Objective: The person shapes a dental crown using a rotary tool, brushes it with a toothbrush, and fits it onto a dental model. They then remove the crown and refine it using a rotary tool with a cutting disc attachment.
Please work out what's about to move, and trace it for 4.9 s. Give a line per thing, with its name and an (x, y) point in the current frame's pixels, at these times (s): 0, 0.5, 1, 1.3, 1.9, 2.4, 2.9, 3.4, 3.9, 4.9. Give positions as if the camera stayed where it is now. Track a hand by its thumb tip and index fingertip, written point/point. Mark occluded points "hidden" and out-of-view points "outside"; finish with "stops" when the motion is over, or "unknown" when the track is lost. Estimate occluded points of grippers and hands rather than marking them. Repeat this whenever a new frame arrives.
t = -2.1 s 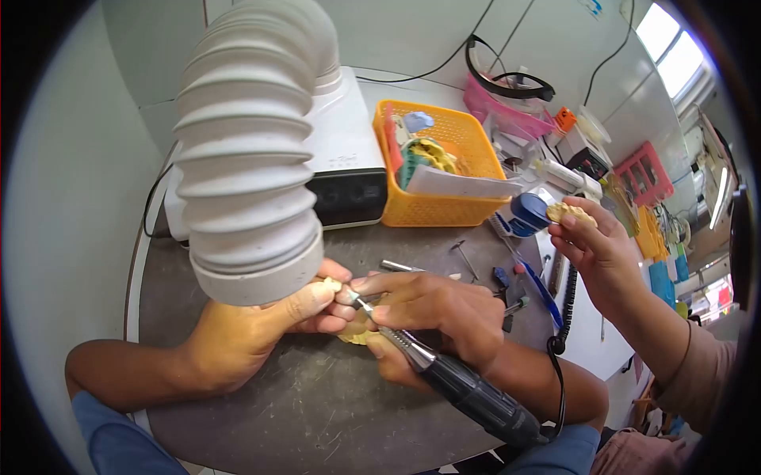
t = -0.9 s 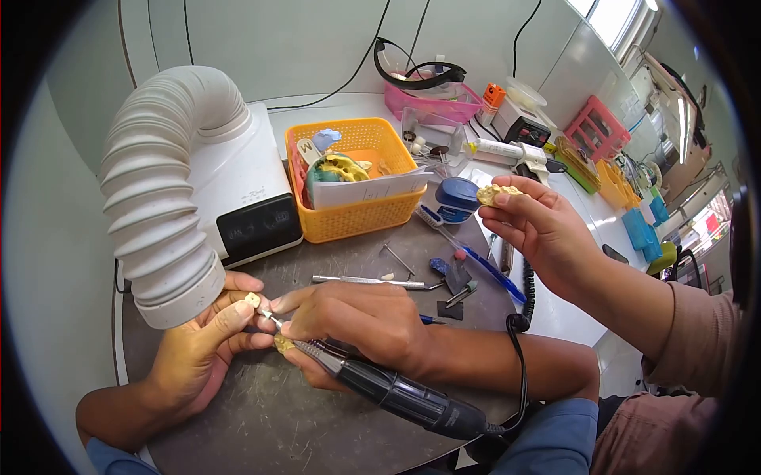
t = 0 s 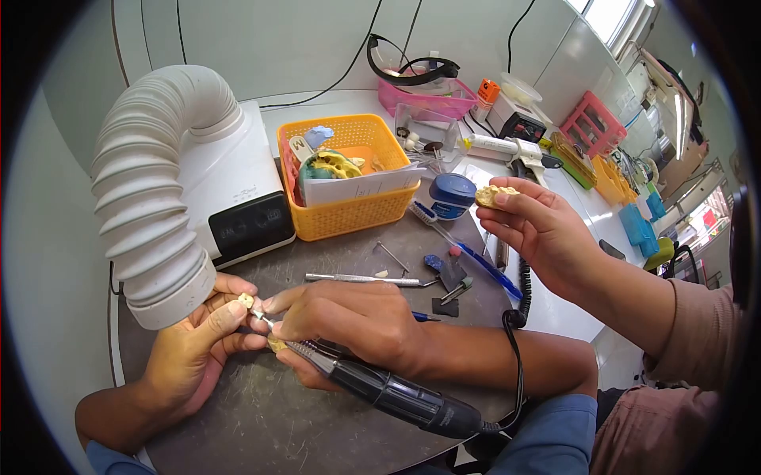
black rotary handpiece: (376, 386) (373, 385) (351, 375) (347, 374) (344, 374) (337, 374) (339, 374) (340, 375) (336, 375) (343, 376)
small dental crown on yellow die: (250, 303) (250, 303) (252, 312) (255, 313) (252, 319) (262, 318) stops
left hand: (238, 303)/(248, 290) (239, 302)/(248, 289) (235, 309)/(257, 295) (239, 309)/(256, 287) (233, 312)/(252, 293) (246, 314)/(259, 297) (248, 316)/(261, 297) (251, 325)/(263, 299) (247, 324)/(254, 295) (253, 327)/(261, 298)

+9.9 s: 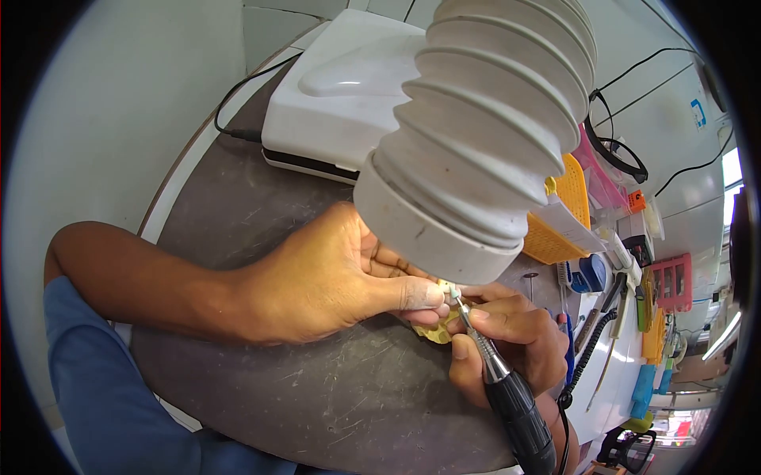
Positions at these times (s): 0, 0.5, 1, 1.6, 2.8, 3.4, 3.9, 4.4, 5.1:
left hand: (445, 293)/(450, 258) (443, 295)/(451, 256) (445, 294)/(452, 256) (440, 300)/(452, 261) (444, 296)/(452, 267) (446, 297)/(454, 262) (447, 281)/(458, 262) (449, 280)/(458, 269) (448, 286)/(458, 274)

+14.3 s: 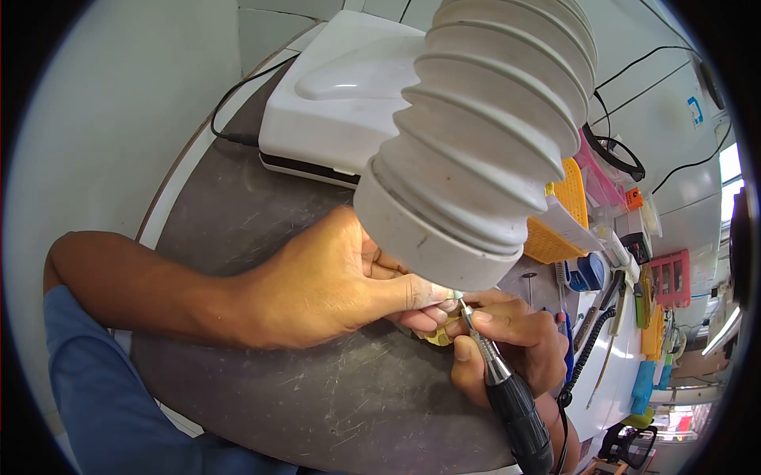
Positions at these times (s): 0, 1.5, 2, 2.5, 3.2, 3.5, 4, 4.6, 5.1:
black rotary handpiece: (508, 393) (506, 393) (508, 391) (508, 392) (512, 393) (512, 392) (500, 409) (510, 400) (510, 396)
left hand: (448, 289)/(456, 273) (447, 299)/(454, 259) (446, 298)/(453, 260) (448, 295)/(456, 264) (446, 292)/(461, 274) (448, 295)/(458, 269) (447, 299)/(453, 273) (444, 298)/(456, 261) (442, 294)/(455, 253)
right hand: (455, 339)/(483, 316) (442, 338)/(472, 315) (453, 334)/(482, 314) (449, 337)/(479, 313) (455, 339)/(485, 315) (448, 340)/(485, 313) (436, 356)/(476, 333) (450, 347)/(487, 324) (459, 342)/(491, 315)

